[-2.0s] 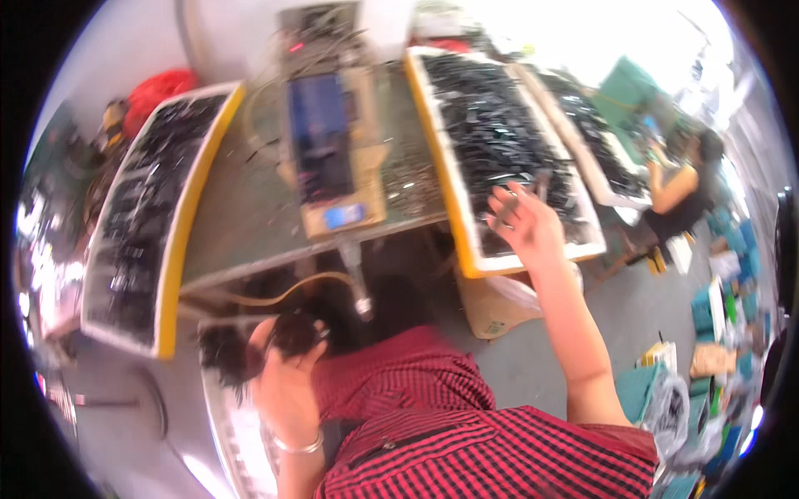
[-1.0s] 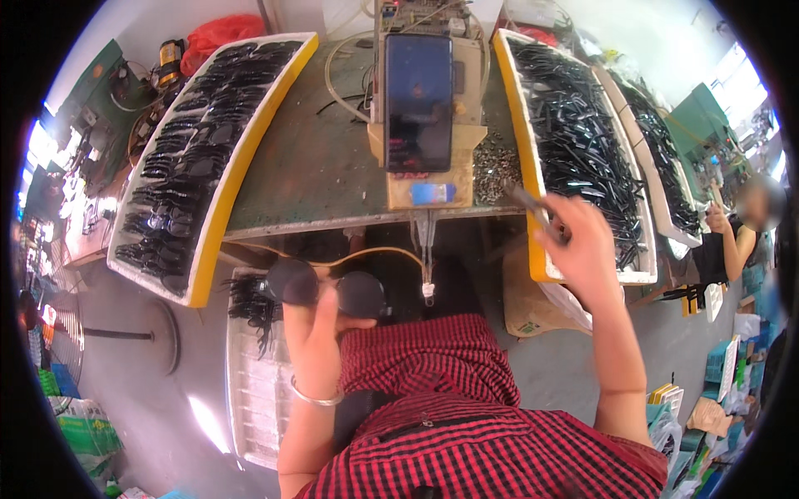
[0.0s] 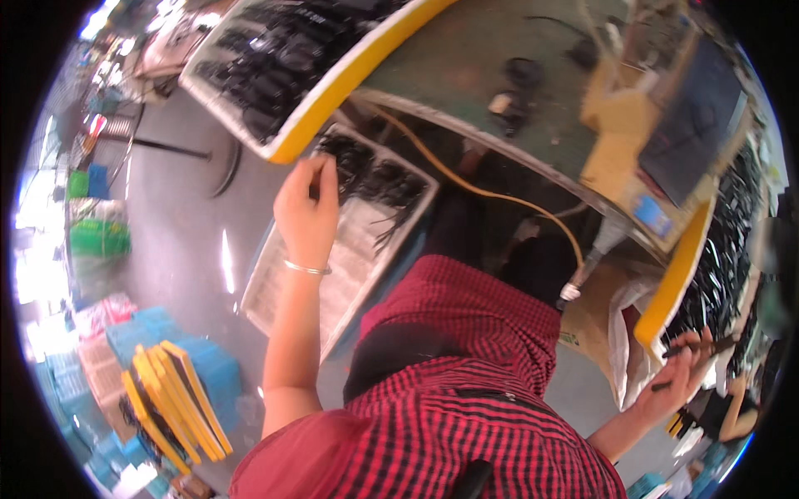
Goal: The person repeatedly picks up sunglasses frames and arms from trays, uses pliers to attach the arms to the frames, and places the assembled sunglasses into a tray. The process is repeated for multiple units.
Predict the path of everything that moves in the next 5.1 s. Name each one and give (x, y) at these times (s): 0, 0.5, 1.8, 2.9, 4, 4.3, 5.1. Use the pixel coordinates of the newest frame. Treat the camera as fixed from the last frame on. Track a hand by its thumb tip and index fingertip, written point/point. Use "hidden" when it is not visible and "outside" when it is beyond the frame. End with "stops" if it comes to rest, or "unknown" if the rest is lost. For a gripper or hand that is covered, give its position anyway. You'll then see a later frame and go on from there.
metal pliers: (699, 352) (702, 326) (629, 360) (624, 342) (622, 339) (621, 337) (712, 336)
black sunglasses front: hidden hidden (522, 340) (521, 269) (519, 269) (516, 266) (442, 286)
black temple arm: hidden hidden (613, 350) (609, 321) (609, 321) (606, 319) hidden
left hand: (336, 167)/(332, 165) (367, 204)/(361, 204) (499, 376)/(540, 309) (551, 267)/(563, 259) (549, 269)/(560, 259) (545, 265)/(557, 257) (453, 269)/(481, 255)
right hand: (685, 352)/(702, 328) (691, 337)/(699, 308) (591, 355)/(593, 347) (602, 321)/(602, 310) (600, 321)/(602, 312) (600, 320)/(600, 310) (719, 329)/(713, 314)

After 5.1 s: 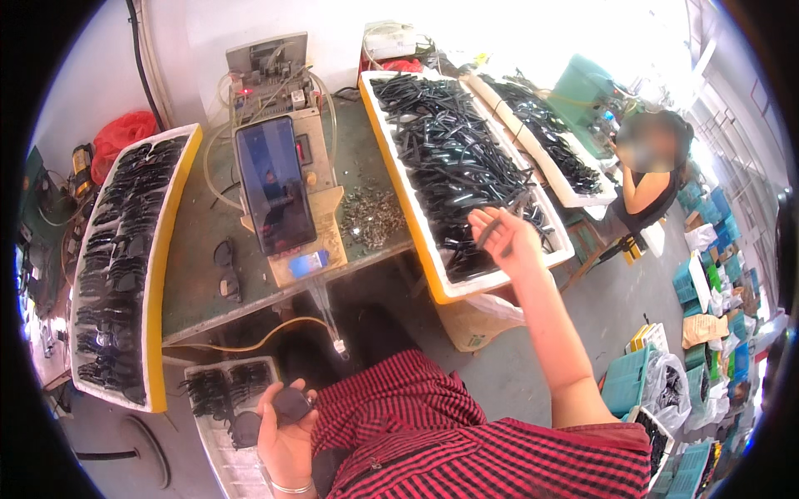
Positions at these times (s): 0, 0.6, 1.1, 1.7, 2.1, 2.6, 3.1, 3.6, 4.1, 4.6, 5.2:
metal pliers: (503, 222) (374, 384) (413, 318) (428, 276) (461, 298) (454, 258) (456, 269) (379, 343) (393, 342) (397, 334) (406, 335)
black sunglasses front: (270, 417) (272, 409) (245, 401) (222, 268) (227, 273) stops
black sunglasses front: hidden hidden hidden hidden hidden hidden (256, 440) (321, 456) (316, 378) (305, 362) (303, 366)
black temple arm: hidden hidden hidden hidden hidden hidden hidden (354, 381) (386, 339) (385, 331) (391, 335)
left hand: (259, 404)/(272, 383) (281, 392)/(287, 371) (257, 379)/(271, 378) (221, 276)/(198, 271) (212, 315)/(200, 308) (255, 414)/(260, 416) (246, 439)/(252, 437) (322, 470)/(336, 460) (321, 377)/(326, 365) (310, 361)/(318, 343) (308, 364)/(316, 344)
right hand: (499, 212)/(486, 213) (396, 386)/(372, 361) (418, 342)/(404, 311) (425, 296)/(420, 256) (457, 325)/(449, 286) (454, 259)/(443, 241) (460, 258)/(446, 245) (376, 381)/(364, 363) (372, 355)/(372, 354) (367, 345)/(365, 340) (372, 349)/(371, 341)

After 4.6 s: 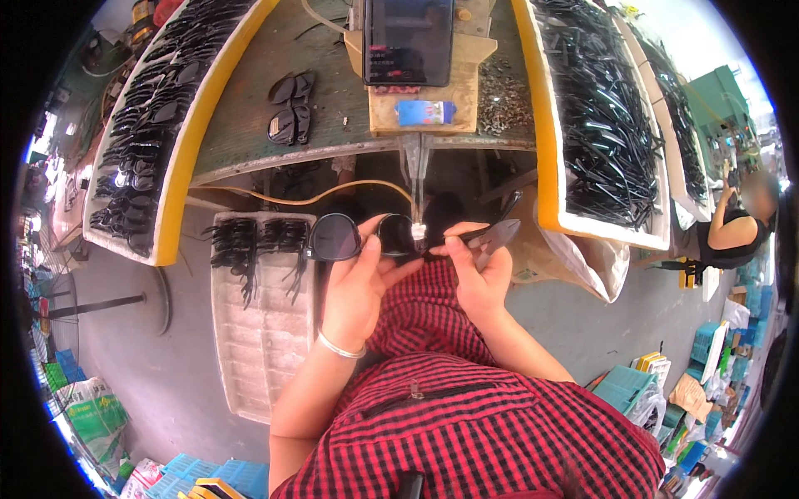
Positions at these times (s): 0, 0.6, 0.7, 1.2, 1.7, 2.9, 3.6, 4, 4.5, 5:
metal pliers: (491, 241) (499, 247) (500, 248) (499, 246) (500, 244) (626, 141) (476, 284) (459, 288) (546, 110) (556, 218)
black sunglasses front: (366, 236) (362, 240) (362, 240) (362, 239) (362, 240) (318, 265) (308, 244) (317, 242) (262, 213) (285, 95)
left hand: (373, 237)/(390, 217) (370, 241)/(387, 218) (369, 241)/(386, 218) (369, 241)/(384, 217) (368, 240)/(384, 218) (311, 272)/(329, 229) (308, 244)/(340, 215) (323, 245)/(356, 222) (261, 202)/(262, 185) (280, 102)/(264, 103)
right hand: (451, 240)/(449, 233) (453, 247)/(455, 237) (454, 246)/(456, 237) (455, 246)/(456, 235) (455, 246)/(456, 234) (631, 129)/(609, 122) (486, 300)/(479, 248) (475, 306)/(460, 264) (553, 130)/(552, 97) (546, 238)/(555, 192)

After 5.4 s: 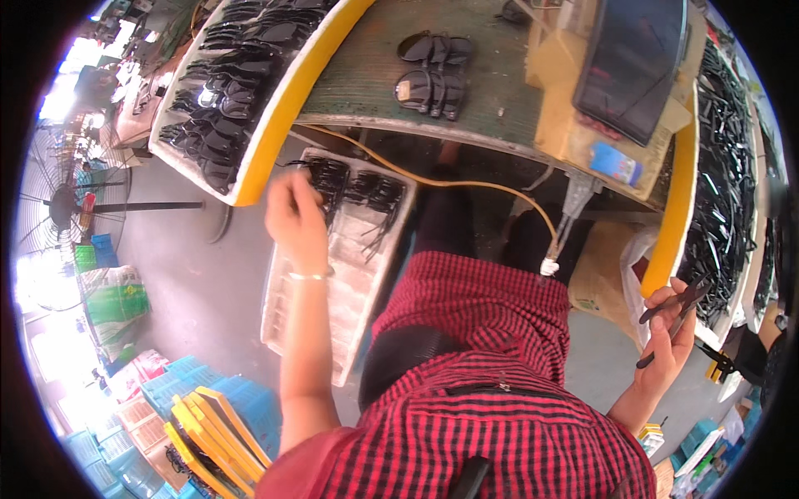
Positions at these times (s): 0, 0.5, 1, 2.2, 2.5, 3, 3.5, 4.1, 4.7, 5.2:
metal pliers: (678, 307) (692, 293) (641, 341) (605, 294) (595, 294) (595, 296) (603, 293) (606, 290) (606, 287) (592, 295)
black sunglasses front: hidden hidden (345, 266) (498, 268) (493, 253) (491, 255) (489, 259) hidden hidden (470, 274)
black temple arm: hidden hidden hidden (602, 284) (599, 286) (596, 284) (596, 284) (592, 283) (594, 282) (568, 295)
left hand: (310, 178)/(311, 175) (354, 211)/(355, 217) (337, 269)/(344, 264) (514, 259)/(533, 264) (511, 245)/(528, 248) stops
right hand: (660, 321)/(674, 280) (679, 305)/(689, 268) (616, 353)/(610, 307) (576, 288)/(576, 284) (569, 281)/(571, 273) (566, 281)/(568, 274) (572, 283)/(571, 272) (572, 281)/(570, 271) (571, 281)/(570, 270) (561, 297)/(558, 287)

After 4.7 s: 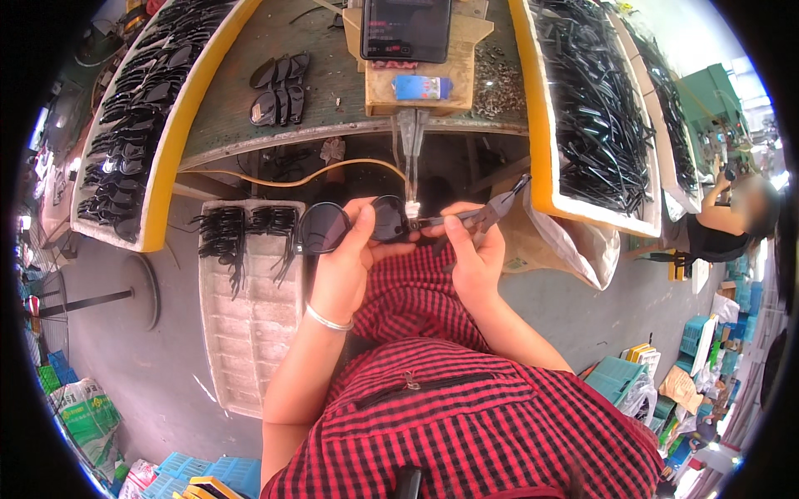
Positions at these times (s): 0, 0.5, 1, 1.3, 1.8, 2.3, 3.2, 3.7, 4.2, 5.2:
metal pliers: (489, 213) (480, 228) (600, 137) (581, 130) (461, 250) (541, 122) (545, 205) (537, 200) (583, 189) (585, 205)
black sunglasses front: hidden (353, 250) (316, 271) (300, 268) (310, 236) (250, 222) hidden hidden hidden hidden
stack of black sunglasses fronts: hidden hidden hidden hidden hidden hidden (289, 70) (256, 63) (60, 196) (71, 202)
black temple arm: (474, 213) (455, 237) hidden hidden hidden hidden hidden hidden hidden hidden
right hand: (450, 220)/(446, 212) (448, 240)/(443, 233) (588, 119)/(575, 112) (565, 138)/(557, 127) (474, 265)/(464, 219) (535, 142)/(544, 108) (524, 225)/(535, 190) (515, 220)/(524, 181) (556, 195)/(569, 164) (569, 201)/(580, 174)

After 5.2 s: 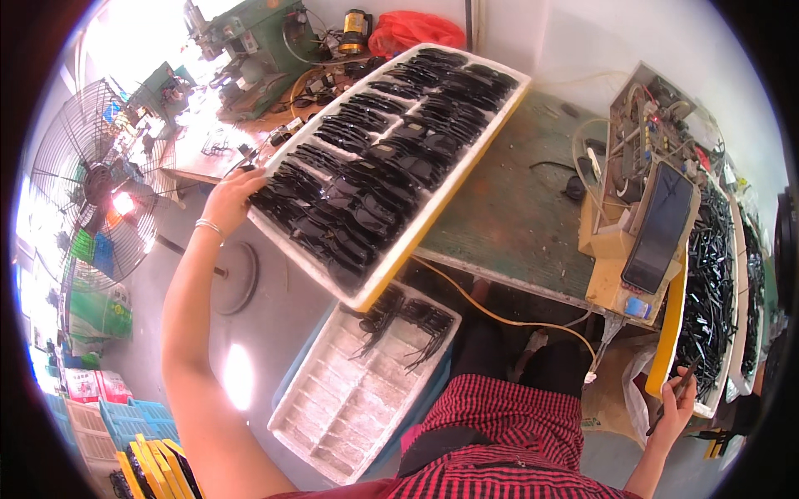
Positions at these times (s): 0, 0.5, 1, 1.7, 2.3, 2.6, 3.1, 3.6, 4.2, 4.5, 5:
metal pliers: (677, 392) (676, 390) (677, 389) (700, 384) (669, 423) (621, 409) (608, 415) (623, 404) (629, 399) stops
black sunglasses front: hidden hidden hidden hidden (414, 389) (575, 463) (535, 392) (553, 364) stops
stack of black sunglasses fronts: (271, 193) (295, 199) (295, 210) (295, 210) hidden hidden hidden hidden hidden hidden hidden
black temple arm: hidden hidden hidden hidden (461, 376) (589, 403) (602, 406) (620, 395) stops
left hand: (241, 201)/(263, 181) (265, 212)/(295, 171) (268, 198)/(290, 179) (403, 327)/(403, 330) (409, 393)/(411, 384) (592, 475)/(579, 450) (547, 389)/(551, 383) (565, 359)/(572, 353) stops
right hand: (668, 387)/(681, 369) (667, 386)/(680, 368) (669, 384)/(681, 365) (714, 378)/(710, 352) (657, 421)/(655, 400) (596, 422)/(586, 407) (588, 409)/(588, 404) (602, 394)/(603, 387) (609, 392)/(605, 384) stops

